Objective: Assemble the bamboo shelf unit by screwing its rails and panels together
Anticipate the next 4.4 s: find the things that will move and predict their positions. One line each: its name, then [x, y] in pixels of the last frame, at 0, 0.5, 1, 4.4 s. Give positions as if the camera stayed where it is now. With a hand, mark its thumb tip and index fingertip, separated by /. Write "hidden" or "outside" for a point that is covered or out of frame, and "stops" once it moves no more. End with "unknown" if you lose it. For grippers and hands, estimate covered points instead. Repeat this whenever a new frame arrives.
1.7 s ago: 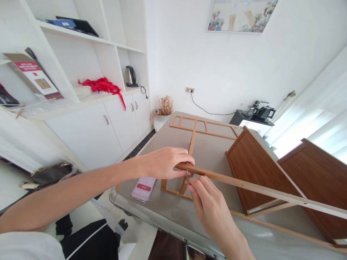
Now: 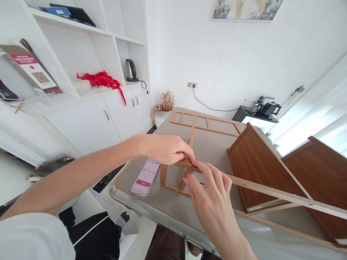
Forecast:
metal hex key: [185, 174] [184, 174] [183, 177] [192, 181]
left hand: [181, 155]/[193, 167] [182, 149]/[190, 160] [183, 150]/[188, 159] [183, 161]/[193, 153]

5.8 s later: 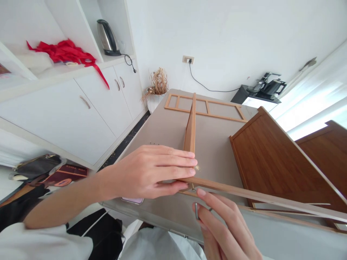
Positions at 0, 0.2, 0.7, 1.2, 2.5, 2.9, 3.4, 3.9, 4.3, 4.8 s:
metal hex key: [196, 211] [194, 209] [192, 207] hidden [197, 203] [192, 200] [193, 200] [193, 199] [193, 199] [189, 199]
left hand: [181, 184]/[196, 176] [177, 184]/[193, 176] [172, 179]/[189, 171] [172, 182]/[188, 173] [178, 179]/[187, 188] [178, 178]/[183, 187] [181, 181]/[185, 188] [181, 182]/[185, 188] [181, 180]/[187, 189] [179, 178]/[185, 188]
right hand: [205, 209]/[195, 213] [203, 210]/[193, 212] [200, 208]/[188, 202] unknown

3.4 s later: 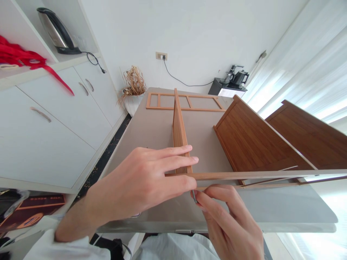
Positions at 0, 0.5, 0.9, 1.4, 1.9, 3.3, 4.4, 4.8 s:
left hand: [180, 182]/[185, 187] [180, 183]/[185, 187] [180, 181]/[188, 188] [177, 179]/[185, 188] [182, 186]/[185, 188] [181, 183]/[182, 190] [185, 187]/[185, 187] [184, 186]/[187, 187]
right hand: [207, 200]/[196, 200] [209, 201]/[197, 198] [204, 204]/[196, 201] [193, 206]/[185, 204] [205, 205]/[194, 200] [191, 210]/[183, 209] [213, 205]/[198, 195] [210, 204]/[197, 195]

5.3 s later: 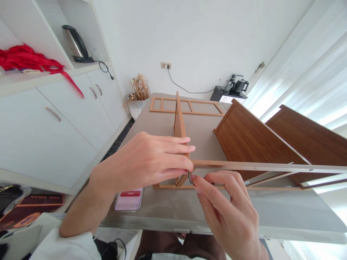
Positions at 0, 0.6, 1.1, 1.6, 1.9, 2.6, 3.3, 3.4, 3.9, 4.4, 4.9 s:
right hand: [204, 186]/[194, 181] [209, 187]/[195, 180] [213, 189]/[195, 180] [210, 190]/[195, 181] [215, 187]/[195, 178] [191, 189]/[185, 186] [207, 187]/[195, 180] [207, 186]/[194, 179] [212, 188]/[195, 178] [210, 190]/[196, 179] [197, 190]/[194, 188]

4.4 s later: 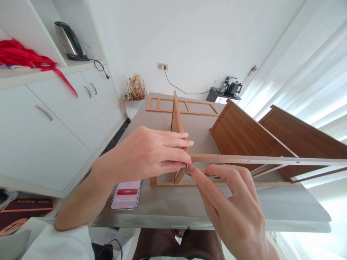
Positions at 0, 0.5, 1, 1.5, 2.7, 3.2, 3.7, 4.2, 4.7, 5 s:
right hand: [207, 181]/[194, 170] [195, 181]/[192, 180] [185, 185]/[182, 181] [191, 189]/[184, 181] [195, 185]/[187, 177] [190, 186]/[183, 179] [200, 183]/[191, 174] [192, 184]/[186, 181] [183, 186]/[175, 185] [198, 184]/[188, 173]

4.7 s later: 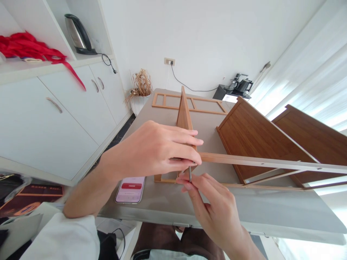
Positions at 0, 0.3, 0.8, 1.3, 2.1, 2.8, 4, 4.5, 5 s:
metal hex key: [190, 173] [199, 175] [195, 171] stops
right hand: [189, 186]/[181, 184] [205, 185]/[196, 173] [202, 182]/[192, 173] [203, 185]/[193, 179] [202, 186]/[196, 189] [204, 185]/[203, 196] [208, 184]/[197, 173] [207, 184]/[198, 176] [211, 185]/[200, 172]

